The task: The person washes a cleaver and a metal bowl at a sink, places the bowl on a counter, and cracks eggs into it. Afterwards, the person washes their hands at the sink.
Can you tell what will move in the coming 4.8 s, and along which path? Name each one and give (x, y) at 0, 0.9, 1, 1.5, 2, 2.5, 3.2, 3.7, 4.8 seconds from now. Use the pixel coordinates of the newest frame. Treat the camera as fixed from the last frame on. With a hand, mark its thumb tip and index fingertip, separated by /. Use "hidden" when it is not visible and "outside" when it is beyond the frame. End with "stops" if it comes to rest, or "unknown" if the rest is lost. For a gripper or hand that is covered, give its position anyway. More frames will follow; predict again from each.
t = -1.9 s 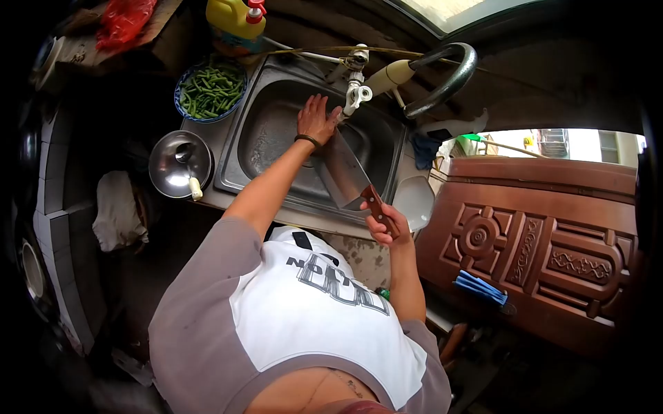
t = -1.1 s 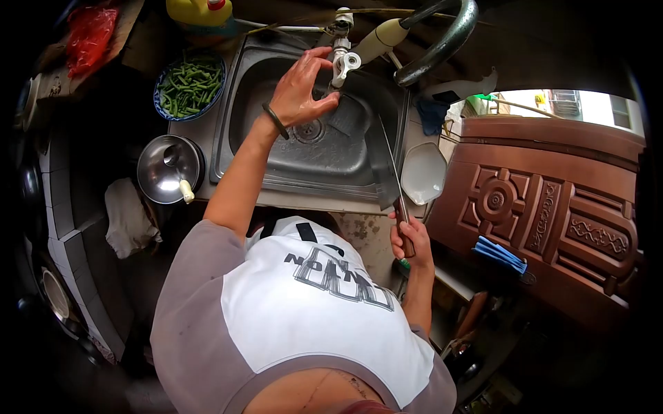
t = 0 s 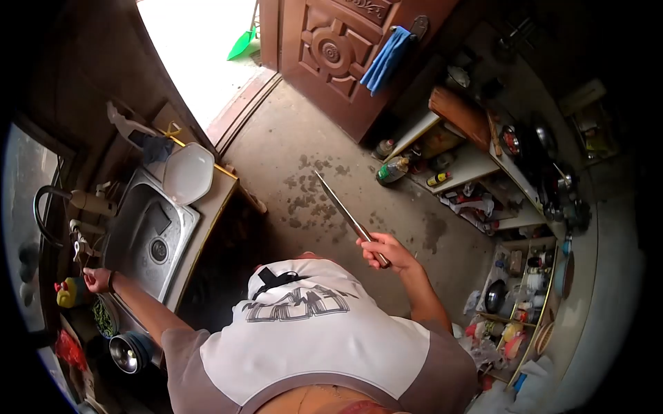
cleaver with wooden handle: (343, 208) (468, 228) (474, 231) (496, 167) (476, 127) stops
left hand: (84, 267)/(86, 273) (358, 150)/(349, 158) (339, 162)/(325, 160) (422, 135)/(413, 134) (441, 153)/(435, 152) (436, 124)/(432, 126) (416, 142)/(411, 148) (454, 168)/(448, 169) (434, 227)/(428, 235)
right hand: (365, 245)/(360, 245) (466, 253)/(464, 256) (470, 249)/(468, 252) (504, 189)/(507, 190) (493, 146)/(494, 143) (492, 142)/(494, 137) (536, 215)/(535, 217) (542, 217)/(539, 218) (500, 185)/(498, 185)

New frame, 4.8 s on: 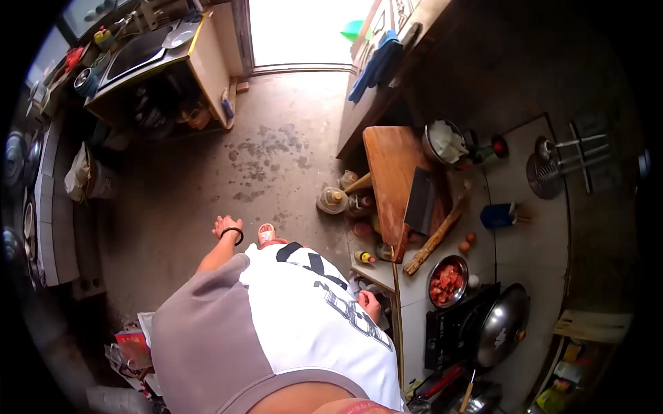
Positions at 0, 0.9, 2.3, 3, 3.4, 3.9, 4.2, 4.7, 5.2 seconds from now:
left hand: (239, 221)/(230, 221) (167, 229)/(171, 238) (128, 198)/(132, 207) (211, 231)/(217, 228) (188, 255)/(200, 251) (168, 261)/(181, 259) (142, 254)/(153, 250) (122, 273)/(131, 273) (69, 286)/(73, 288)
right hand: (360, 294)/(360, 293) (211, 121)/(214, 121) (106, 91)/(107, 92) unknown

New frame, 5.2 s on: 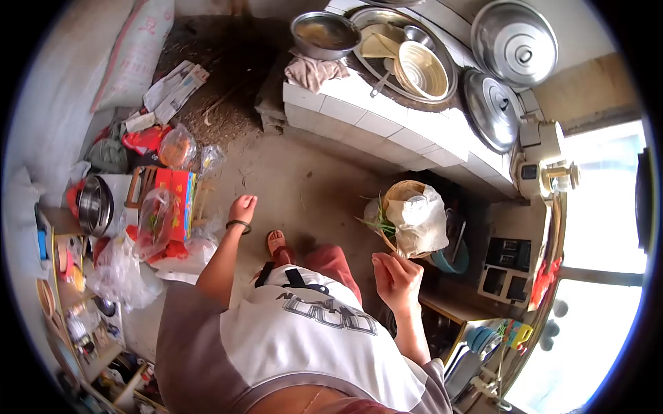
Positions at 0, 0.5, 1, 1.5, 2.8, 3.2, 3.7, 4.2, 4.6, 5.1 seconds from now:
large steel bowl: (418, 36) (418, 36) (418, 36) (411, 34) (444, 383) (456, 396) (467, 385) (469, 377) (467, 370) (462, 378)
gray scouring cloth: (445, 382) (445, 382) (445, 382) (445, 382) (445, 382) (445, 382) (445, 382) (445, 382) (451, 378) (458, 372)
left hand: (255, 199)/(251, 201) (360, 121)/(360, 121) (408, 33)/(403, 35) (395, 33)/(396, 37) (438, 372)/(437, 371) (453, 390)/(450, 385) (463, 383)/(458, 377) (464, 375)/(460, 372) (460, 368)/(458, 361) (455, 376)/(453, 375)
right hand: (379, 259)/(382, 258) (426, 185)/(427, 184) (453, 153)/(452, 154) (438, 136)/(437, 136) (391, 401)/(390, 401) outside (492, 396)/(496, 397) (496, 393)/(497, 391) (439, 376)/(445, 376) (455, 374)/(458, 373)

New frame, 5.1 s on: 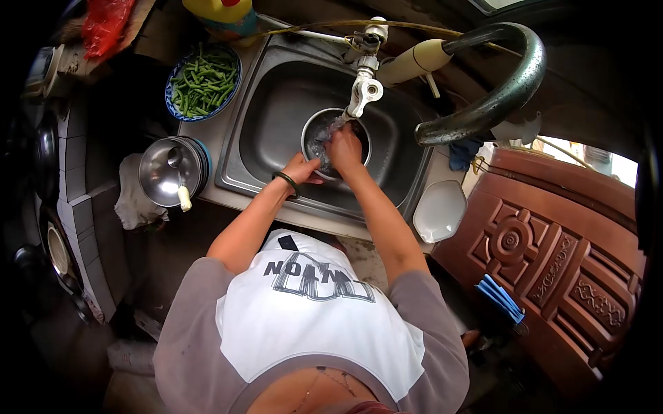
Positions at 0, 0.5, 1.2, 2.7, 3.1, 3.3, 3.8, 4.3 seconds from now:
large steel bowl: (334, 143) (330, 146) (336, 157) (331, 149) (338, 158) (331, 148) (331, 129) (304, 141)
gray scouring cloth: (329, 135) (341, 127) (314, 140) (311, 152) (328, 138) (316, 168) (388, 181) (348, 192)
left hand: (319, 161)/(323, 157) (318, 166)/(321, 163) (311, 172)/(316, 172) (315, 163)/(320, 163) (319, 172)/(324, 172) (310, 159)/(316, 158) (314, 150)/(316, 151) (284, 156)/(267, 132)
right hand: (330, 145)/(334, 131) (342, 148)/(334, 144) (316, 163)/(311, 157) (314, 161)/(304, 153) (328, 153)/(320, 144) (322, 174)/(311, 167) (398, 181)/(394, 169) (351, 125)/(357, 88)

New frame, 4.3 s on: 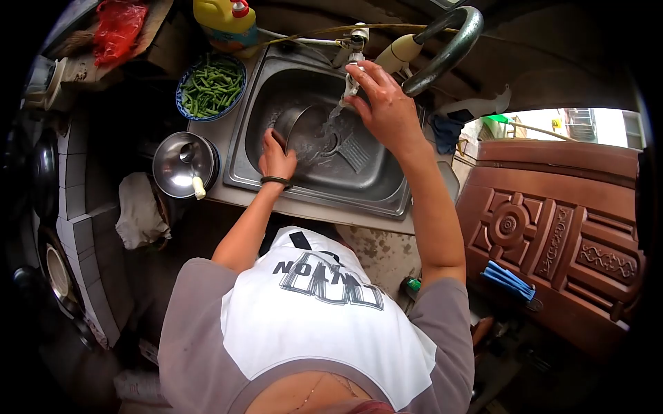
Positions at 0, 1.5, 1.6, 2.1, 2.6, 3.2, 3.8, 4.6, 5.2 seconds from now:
large steel bowl: (306, 135) (442, 323) (438, 312) (405, 299) (419, 369) (415, 411) outside outside outside
left hand: (288, 150)/(272, 128) (426, 322)/(427, 320) (423, 310)/(424, 311) (399, 296)/(398, 294) (417, 366)/(414, 365) (414, 409)/(413, 406) (423, 413)/(421, 410) outside outside
right hand: (350, 100)/(352, 70) (373, 367)/(379, 363) (378, 381)/(382, 375) (388, 403)/(390, 398) outside/(368, 413) outside outside outside outside

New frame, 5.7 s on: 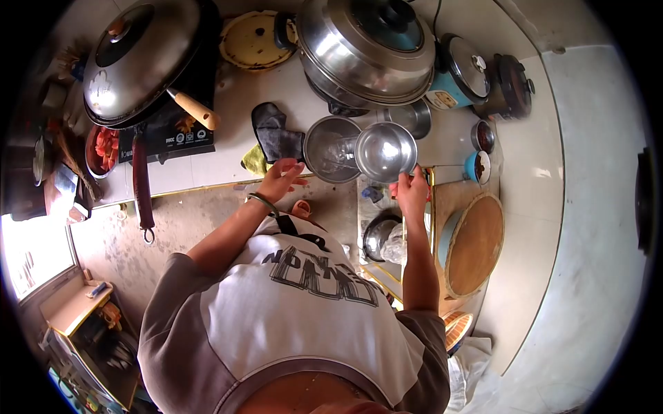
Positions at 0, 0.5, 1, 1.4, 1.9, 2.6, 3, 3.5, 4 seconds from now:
small steel bowl: (385, 152) (391, 142) (372, 147) (277, 236) (123, 279) (62, 212) (56, 211) stops
large white egg: (127, 89) (127, 89) (127, 89) (127, 89) (127, 89) (127, 89) (127, 89) (95, 121) (62, 165)
left hand: (301, 164)/(297, 162) (293, 184)/(292, 182) (287, 221)/(284, 215) (255, 260)/(255, 239) (128, 297)/(133, 293) (63, 224)/(70, 224) (59, 222)/(70, 222) (53, 229)/(58, 227) (55, 231)/(60, 229)
right hand: (402, 174)/(406, 163) (409, 165)/(427, 143) (395, 158)/(408, 136) (308, 235)/(308, 235) (139, 278)/(140, 267) (74, 153)/(75, 143) (92, 122)/(96, 109) (136, 91)/(139, 81) (59, 165)/(64, 148)

